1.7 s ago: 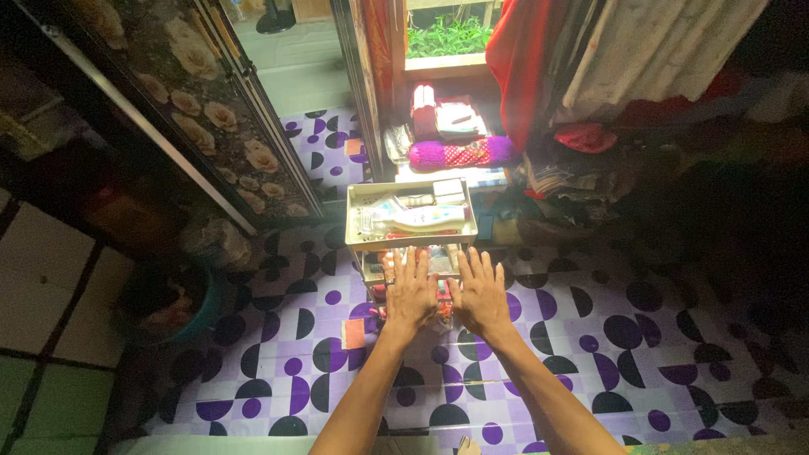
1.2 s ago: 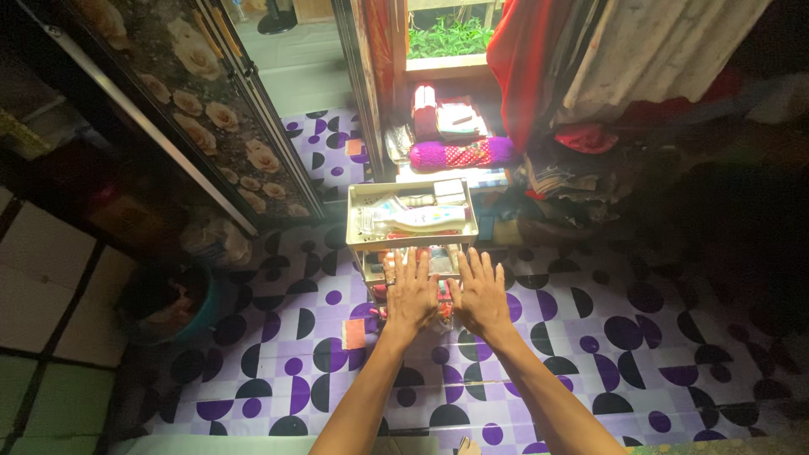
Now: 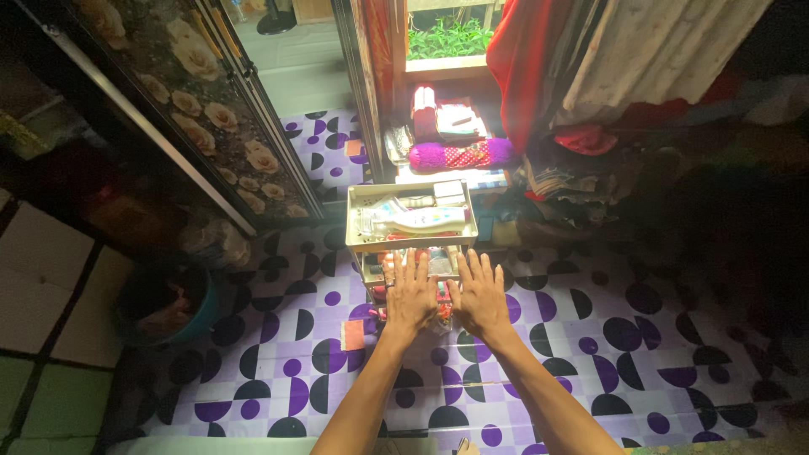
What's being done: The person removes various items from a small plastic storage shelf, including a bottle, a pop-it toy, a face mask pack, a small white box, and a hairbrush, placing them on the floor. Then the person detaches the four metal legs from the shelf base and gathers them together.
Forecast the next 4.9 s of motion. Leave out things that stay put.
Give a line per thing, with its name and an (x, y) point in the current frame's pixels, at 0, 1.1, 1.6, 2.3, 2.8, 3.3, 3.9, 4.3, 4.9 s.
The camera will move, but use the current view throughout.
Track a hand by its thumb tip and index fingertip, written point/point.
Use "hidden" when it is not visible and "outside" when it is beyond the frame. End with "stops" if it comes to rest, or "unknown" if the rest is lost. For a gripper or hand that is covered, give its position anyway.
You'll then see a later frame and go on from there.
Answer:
white pump bottle: (420, 219) (420, 219) (420, 219) (420, 219) (420, 219) (420, 219) (459, 219) (458, 220) (462, 213)
left hand: (435, 279)/(423, 253) (419, 276)/(410, 251) (420, 276)/(412, 251) (436, 267)/(427, 245) (441, 265)/(431, 234) (440, 269)/(434, 233) (449, 260)/(451, 235) (446, 265)/(439, 236) (445, 257)/(447, 232)
right hand: (449, 284)/(462, 254) (448, 282)/(463, 254) (445, 274)/(459, 248) (459, 262)/(466, 239) (454, 260)/(458, 233) (449, 268)/(453, 233) (453, 261)/(457, 233) (460, 264)/(461, 236) (464, 260)/(464, 236)

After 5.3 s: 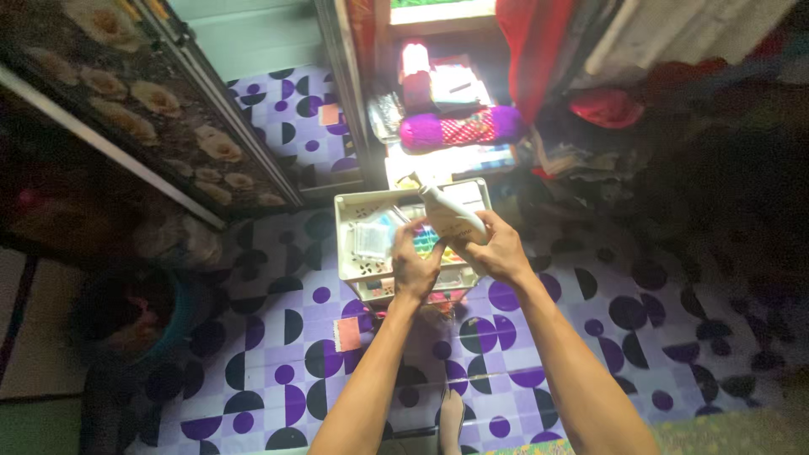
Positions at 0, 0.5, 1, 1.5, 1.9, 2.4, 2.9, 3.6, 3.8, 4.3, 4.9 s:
white pump bottle: (453, 216) (503, 259) (559, 284) (573, 281) (566, 287) (556, 300) (552, 308) (547, 308) (553, 313) stops
left hand: (446, 240)/(425, 220) (490, 270)/(487, 247) (535, 293)/(537, 269) (555, 291)/(554, 272) (556, 291)/(557, 276) (552, 298)/(555, 287) (539, 307)/(550, 293) (538, 311)/(549, 289) (538, 308)/(546, 287) (542, 313)/(547, 291) (547, 307)/(547, 289)
right hand: (464, 244)/(466, 217) (500, 281)/(509, 263) (544, 303)/(557, 287) (565, 298)/(575, 283) (561, 299)/(571, 284) (554, 308)/(564, 296) (553, 314)/(561, 306) (553, 313)/(566, 306) (550, 315)/(566, 311) (552, 319)/(567, 313) (557, 313)/(572, 297)

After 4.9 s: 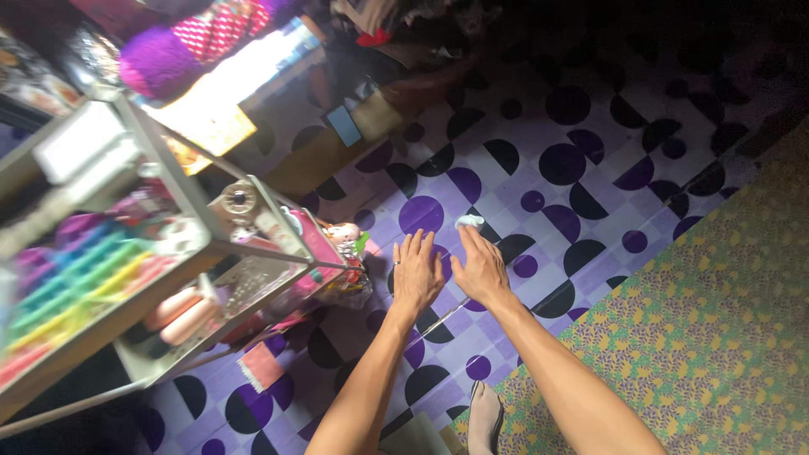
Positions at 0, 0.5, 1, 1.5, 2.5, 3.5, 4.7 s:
rainbow butterfly pop-it toy: (78, 288) (78, 288) (78, 288) (78, 288) (169, 310) (168, 317) (176, 319)
left hand: (438, 257)/(429, 232) (385, 307)/(371, 276) (287, 383)/(262, 345) (197, 412)/(160, 377) (170, 349)/(159, 335) (116, 364)/(106, 346) (124, 365)/(117, 342)
right hand: (454, 258)/(463, 226) (416, 301)/(424, 256) (334, 358)/(338, 303) (238, 377)/(226, 328) (215, 309)/(233, 276) (227, 293)/(227, 266) (243, 321)/(240, 289)

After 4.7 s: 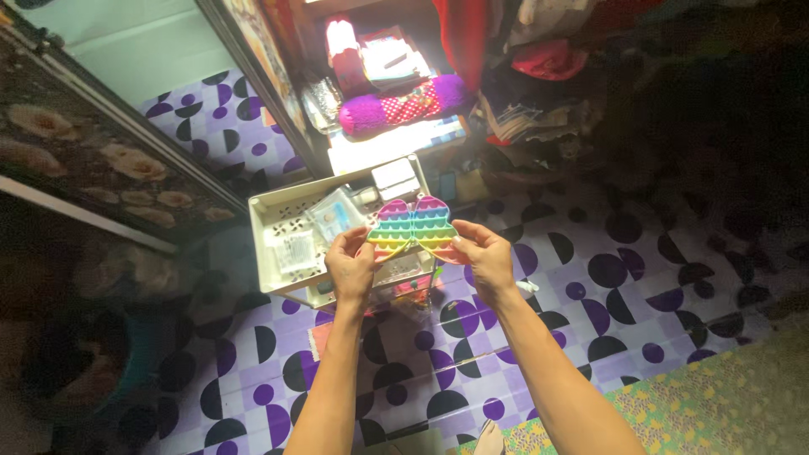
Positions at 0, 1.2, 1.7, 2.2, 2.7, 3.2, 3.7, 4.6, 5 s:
rainbow butterfly pop-it toy: (413, 227) (558, 291) (552, 312) (547, 321) stops
left hand: (369, 243)/(366, 231) (528, 289)/(527, 279) (526, 306)/(528, 298) (522, 306)/(528, 299) (539, 309)/(540, 302) (540, 298)/(542, 289) (522, 290)/(520, 280) (440, 276)/(435, 258) (378, 262)/(370, 250)
right hand: (454, 238)/(451, 224) (584, 311)/(585, 301) (570, 330)/(574, 324) (565, 338)/(569, 330) (558, 324)/(564, 320) (557, 311)/(562, 299) (541, 299)/(546, 283) (470, 266)/(470, 243) (424, 245)/(427, 230)

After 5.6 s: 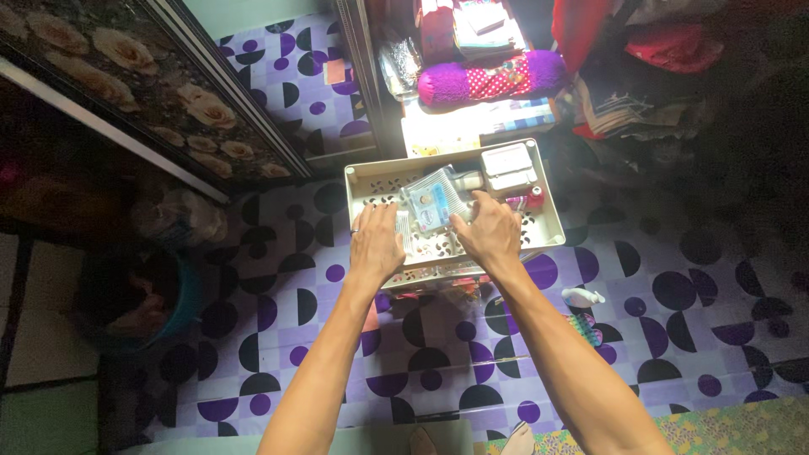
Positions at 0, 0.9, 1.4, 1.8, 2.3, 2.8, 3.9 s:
clear packet with blue label: (432, 200) (433, 210) (437, 206) (473, 207) (577, 243) (642, 300) (586, 337)
clear packet of cotton swabs: (399, 225) (419, 222) (436, 214) (473, 210) (585, 250) (661, 303) (599, 323)
left hand: (400, 238)/(395, 206) (411, 211)/(405, 207) (423, 201)/(408, 184) (452, 203)/(439, 183) (555, 240)/(539, 216) (626, 299)/(620, 297) (586, 320)/(575, 306)
right hand: (452, 218)/(473, 196) (460, 213)/(454, 208) (460, 210)/(461, 199) (508, 210)/(504, 197) (619, 265)/(615, 253) (683, 331)/(675, 321) (597, 361)/(608, 363)

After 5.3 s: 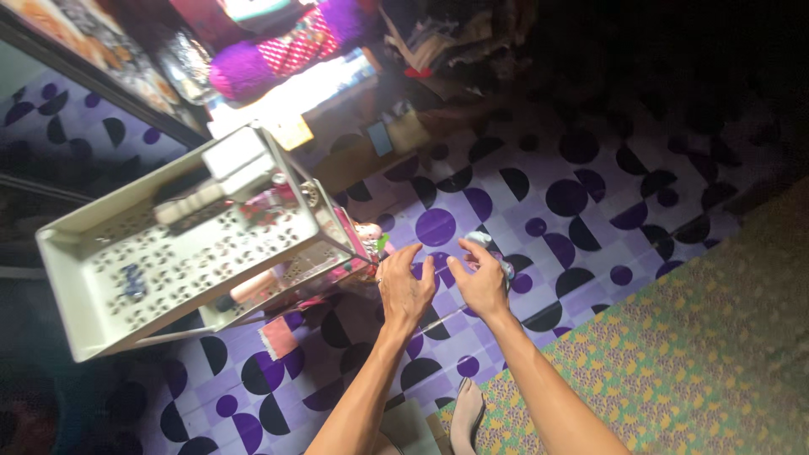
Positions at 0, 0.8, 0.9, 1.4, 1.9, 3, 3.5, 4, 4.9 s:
small white box: (239, 161) (239, 161) (239, 161) (239, 161) (239, 201) (246, 203) (227, 211) (235, 216) (441, 191)
pink thread spool: (283, 190) (283, 190) (283, 190) (283, 190) (283, 190) (280, 228) (280, 230) (275, 243) (492, 211)
left hand: (431, 262)/(419, 247) (331, 302)/(314, 277) (315, 300)/(301, 275) (246, 264)/(237, 252) (256, 232)/(251, 228) (242, 217)/(243, 223) (226, 230)/(226, 231) (230, 236)/(228, 233) (420, 204)/(413, 201)
right hand: (450, 260)/(460, 239) (353, 277)/(365, 241) (340, 273)/(350, 237) (289, 247)/(293, 221) (282, 227)/(287, 194) (297, 230)/(289, 204) (296, 231)/(294, 215) (291, 244)/(294, 220) (487, 217)/(493, 203)

